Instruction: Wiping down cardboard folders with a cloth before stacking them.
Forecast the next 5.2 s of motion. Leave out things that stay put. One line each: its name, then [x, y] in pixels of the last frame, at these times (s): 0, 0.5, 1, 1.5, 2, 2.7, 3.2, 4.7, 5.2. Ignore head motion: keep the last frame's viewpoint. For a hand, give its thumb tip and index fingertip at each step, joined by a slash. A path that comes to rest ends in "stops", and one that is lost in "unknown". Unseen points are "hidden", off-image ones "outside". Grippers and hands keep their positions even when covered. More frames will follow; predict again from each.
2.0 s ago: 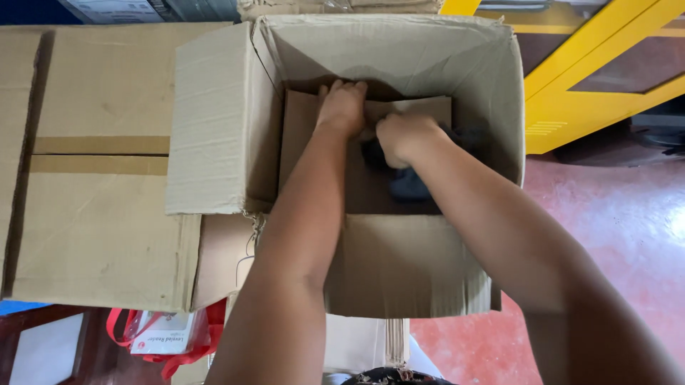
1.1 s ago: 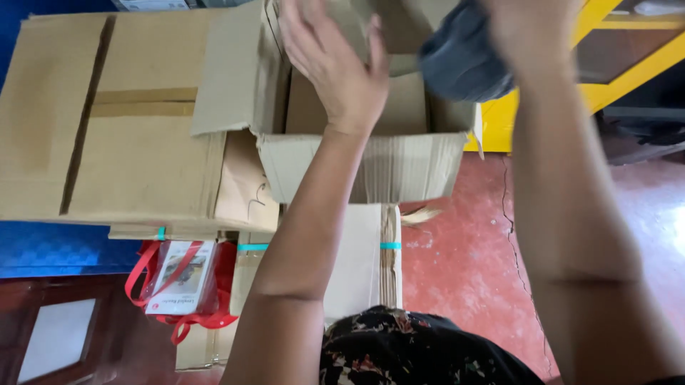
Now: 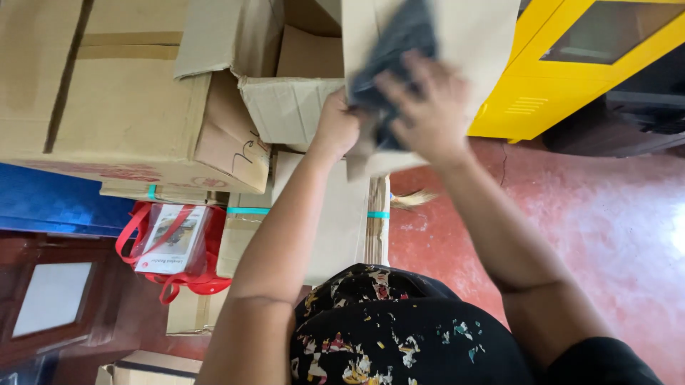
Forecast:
dark grey cloth: [394, 66] [365, 55] [388, 89] [442, 80] [612, 92] [460, 83] [500, 71] [505, 129] [503, 141]
tan cardboard folder: [449, 59] [456, 70] [442, 82] [409, 109] hidden hidden hidden hidden hidden
tan cardboard folder: hidden hidden hidden hidden [503, 75] [403, 78] [405, 88] [379, 74] [378, 72]
left hand: [371, 103]/[378, 96] [371, 100]/[364, 77] [371, 90]/[370, 83] [404, 64]/[405, 47] [404, 27]/outside [361, 87]/[358, 89] [355, 106]/[347, 111] [463, 84]/[450, 61] [466, 91]/[450, 62]
right hand: [403, 109]/[387, 71] [382, 102]/[362, 63] [388, 113]/[391, 63] [478, 33]/outside [531, 43]/[539, 46] [476, 28]/[502, 14] [523, 32]/[541, 16] [515, 92]/[517, 76] [509, 102]/[502, 88]

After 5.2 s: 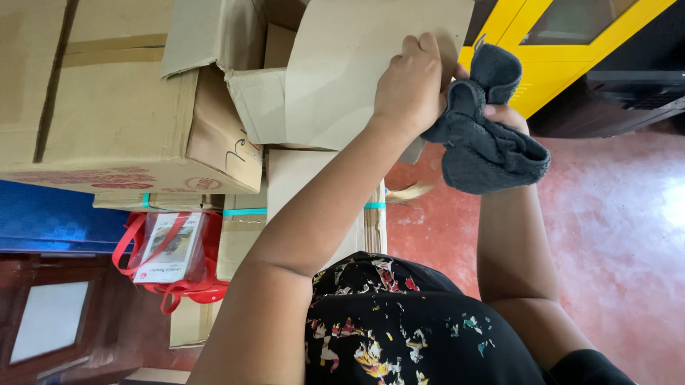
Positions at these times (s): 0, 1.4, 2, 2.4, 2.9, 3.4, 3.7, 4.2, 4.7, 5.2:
dark grey cloth: [487, 130] [457, 106] [627, 93] [488, 92] [511, 81] [358, 56] [509, 39] [461, 59] [457, 50] [642, 77]
tan cardboard folder: hidden hidden [545, 44] [396, 79] [411, 55] [426, 36] [402, 85] [392, 51] [414, 136] hidden
tan cardboard folder: [359, 70] [364, 67] [356, 75] [307, 61] hidden hidden hidden hidden hidden [491, 100]
left hand: [446, 83]/[429, 55] [289, 28]/[287, 39] [277, 25]/[273, 29] [293, 30]/[299, 38] [347, 67]/[337, 27] [357, 84]/[357, 71] [350, 92]/[352, 75] [346, 69]/[341, 50] [388, 27]/[448, 13] [379, 60]/[382, 35]
right hand: [489, 92]/[482, 78] [481, 89]/[474, 76] [571, 66]/[566, 51] [484, 74]/[489, 58] [527, 56]/[532, 53] [359, 101]/[353, 68] [536, 5]/[538, 0] [467, 62]/[477, 36] [412, 67]/outside [570, 84]/[584, 44]

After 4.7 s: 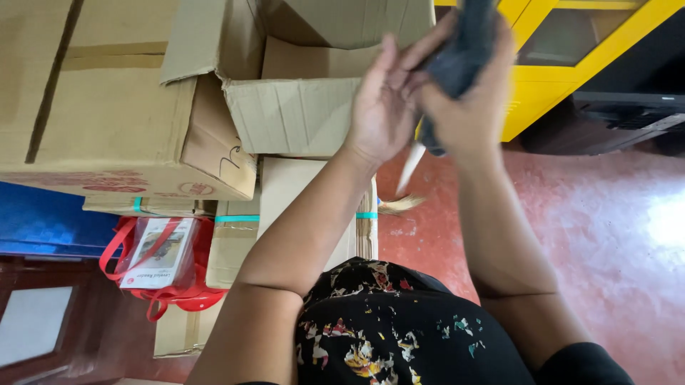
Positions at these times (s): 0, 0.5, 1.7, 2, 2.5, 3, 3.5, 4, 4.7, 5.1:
dark grey cloth: [460, 64] [635, 94] [346, 75] [495, 82] [489, 88] [475, 94] [406, 138] [357, 194] [334, 217] [319, 202]
tan cardboard folder: hidden [490, 113] [415, 68] [382, 72] [364, 70] [369, 85] [328, 112] [296, 163] [291, 199] [288, 195]
left hand: [396, 40]/[454, 28] [386, 71]/[387, 48] [348, 82]/[338, 59] [327, 81]/[317, 69] [311, 89]/[299, 81] [298, 63]/[290, 35] [268, 115]/[243, 80] [257, 180]/[241, 144] [281, 207]/[260, 184] [298, 212]/[278, 185]
right hand: [417, 79]/[495, 18] [567, 99]/[580, 61] [365, 117]/[358, 73] [493, 70]/[515, 53] [489, 86]/[498, 74] [482, 71]/[478, 28] [402, 126]/[405, 78] [334, 184]/[368, 147] [312, 206]/[338, 188] [311, 213]/[329, 184]

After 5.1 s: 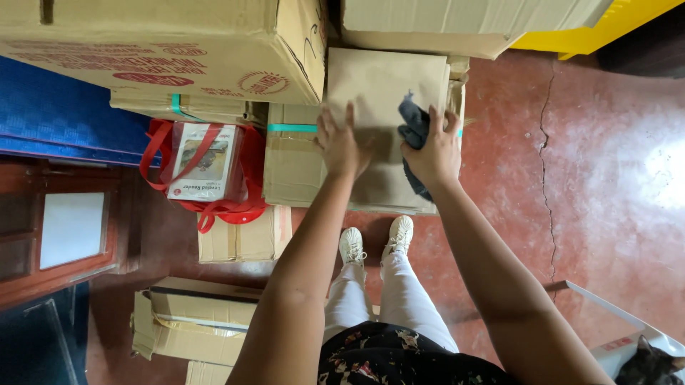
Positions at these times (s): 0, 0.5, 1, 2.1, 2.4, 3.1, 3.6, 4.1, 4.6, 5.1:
dark grey cloth: [414, 134] [412, 136] [501, 120] outside outside outside outside outside outside outside
tan cardboard folder: [383, 123] [415, 143] stops
left hand: [374, 142]/[350, 103] [377, 151]/[385, 107] [454, 148]/[459, 67] outside outside outside outside outside outside outside
right hand: [402, 148]/[431, 109] [409, 164]/[419, 112] [494, 164]/[532, 76] outside outside outside outside outside outside outside

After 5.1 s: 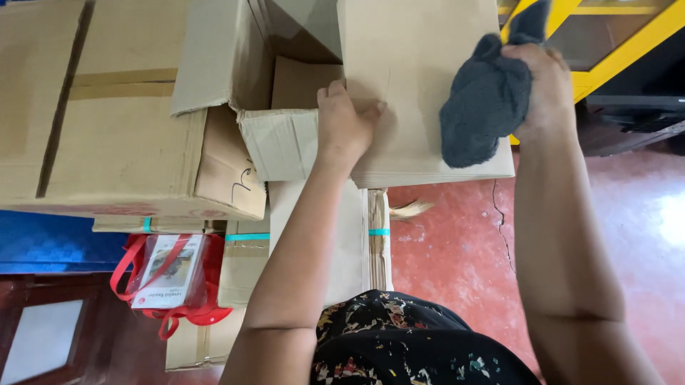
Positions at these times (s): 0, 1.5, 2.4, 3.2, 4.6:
dark grey cloth: [484, 102] [461, 96] [442, 92] [468, 89] [416, 43]
tan cardboard folder: [420, 91] [404, 112] [407, 110] [419, 101] [447, 87]
left hand: [378, 104]/[349, 83] [355, 105]/[350, 100] [352, 108]/[352, 109] [358, 79]/[366, 82] [371, 104]/[367, 98]
right hand: [509, 48]/[522, 50] [449, 98]/[502, 65] [424, 101]/[466, 65] [472, 65]/[499, 45] [411, 92]/[429, 35]

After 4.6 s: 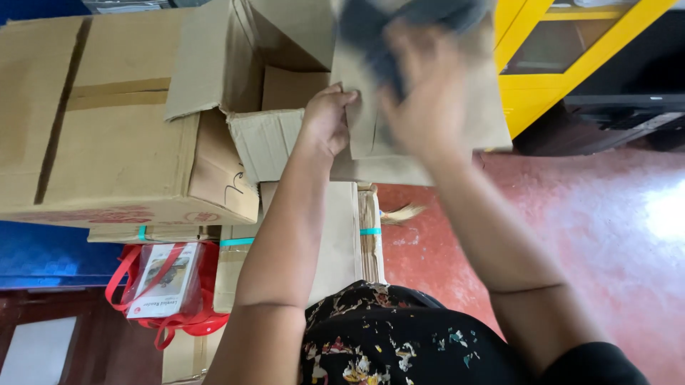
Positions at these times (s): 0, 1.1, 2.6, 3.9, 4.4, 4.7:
dark grey cloth: [391, 32] [555, 77] [455, 63] [374, 180] [324, 230] [324, 231]
tan cardboard folder: [423, 75] [468, 58] [386, 77] [306, 175] [293, 224] [296, 228]
left hand: [355, 98]/[351, 92] [398, 35]/[385, 5] [324, 110]/[320, 87] [265, 195]/[254, 178] [259, 242]/[253, 230] [263, 242]/[256, 231]
right hand: [389, 79]/[401, 23] outside/[597, 11] [447, 66]/[474, 37] [365, 176]/[381, 161] [319, 238]/[337, 219] [317, 238]/[336, 224]

